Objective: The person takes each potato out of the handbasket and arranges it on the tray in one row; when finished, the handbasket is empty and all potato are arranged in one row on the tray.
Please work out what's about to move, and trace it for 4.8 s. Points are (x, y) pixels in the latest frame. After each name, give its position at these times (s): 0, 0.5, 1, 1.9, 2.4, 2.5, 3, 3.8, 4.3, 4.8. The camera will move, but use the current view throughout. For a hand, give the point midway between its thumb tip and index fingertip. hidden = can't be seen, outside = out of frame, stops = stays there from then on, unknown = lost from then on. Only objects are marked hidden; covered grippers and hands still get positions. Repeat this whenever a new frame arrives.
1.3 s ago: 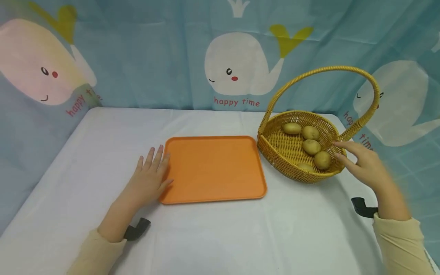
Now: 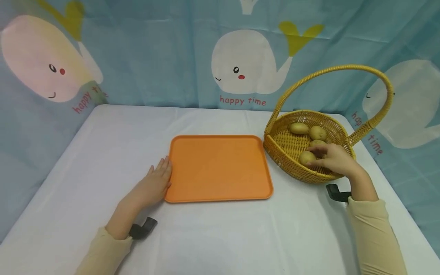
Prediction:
round yellow potato: (307, 158) (289, 145) (262, 146) (202, 142) (183, 143) (183, 143) (181, 144) stops
right hand: (303, 158) (286, 145) (257, 145) (196, 142) (179, 141) (180, 142) (181, 143) (181, 141) (197, 133) (237, 142)

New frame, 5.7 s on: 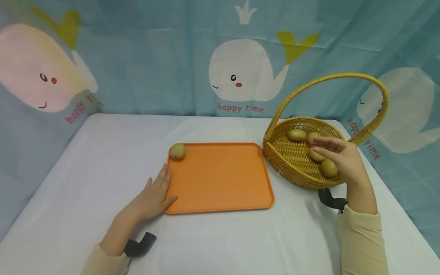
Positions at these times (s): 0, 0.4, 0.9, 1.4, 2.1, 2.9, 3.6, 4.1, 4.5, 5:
oval yellow potato: (329, 168) (329, 168) (329, 168) (325, 172) (323, 169) (315, 172) (313, 154) (280, 149) (244, 154) (212, 154)
right hand: (311, 145) (334, 156) (322, 161) (320, 168) (317, 166) (310, 171) (309, 154) (276, 150) (239, 156) (206, 156)

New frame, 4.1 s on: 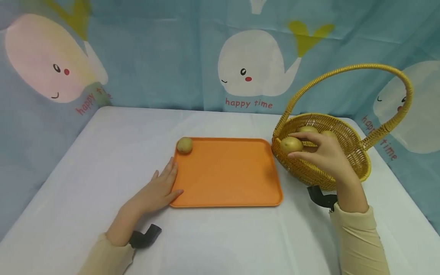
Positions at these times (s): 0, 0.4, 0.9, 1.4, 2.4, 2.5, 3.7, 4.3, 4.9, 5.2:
oval yellow potato: (291, 145) (254, 150) (221, 149) (207, 149) (204, 147) (204, 147) (198, 148) stops
right hand: (287, 146) (248, 152) (214, 151) (200, 150) (205, 144) (205, 144) (197, 145) (201, 140) (237, 134) (264, 136)

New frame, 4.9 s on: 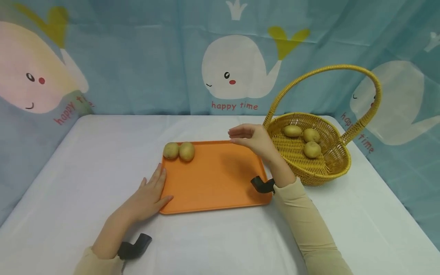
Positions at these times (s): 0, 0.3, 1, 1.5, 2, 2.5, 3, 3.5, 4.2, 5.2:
round yellow potato: (312, 150) (312, 150) (312, 150) (312, 150) (312, 149) (310, 155) (305, 160) (303, 161) (299, 148) (246, 145)
right hand: (225, 136) (251, 137) (307, 141) (312, 141) (312, 141) (305, 149) (299, 158) (299, 162) (292, 149) (239, 147)

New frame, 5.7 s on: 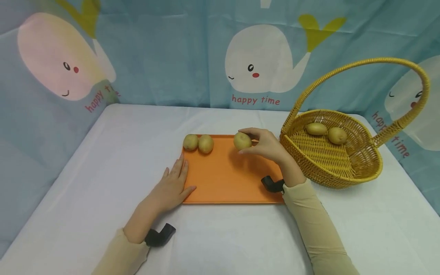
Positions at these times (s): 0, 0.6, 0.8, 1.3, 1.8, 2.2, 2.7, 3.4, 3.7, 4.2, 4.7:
round yellow potato: (242, 141) (226, 144) (224, 146) stops
right hand: (235, 142) (217, 145) (219, 145) (218, 143) (217, 142) (218, 142) (219, 141) (221, 138) (229, 130) (260, 111) (304, 115)

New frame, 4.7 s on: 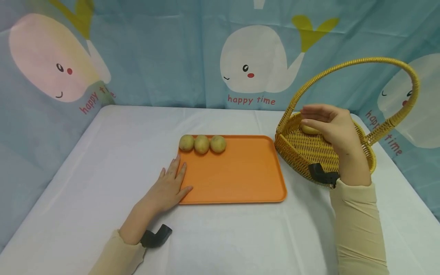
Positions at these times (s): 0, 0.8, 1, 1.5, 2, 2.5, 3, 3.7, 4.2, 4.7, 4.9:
elongated yellow potato: (310, 128) (310, 128) (310, 128) (310, 128) (308, 130) (306, 130) (305, 132) (306, 132) (307, 123) (304, 122) (298, 125)
right hand: (299, 114) (316, 111) (315, 113) (315, 118) (312, 124) (307, 128) (304, 131) (305, 130) (306, 122) (303, 121) (298, 124)

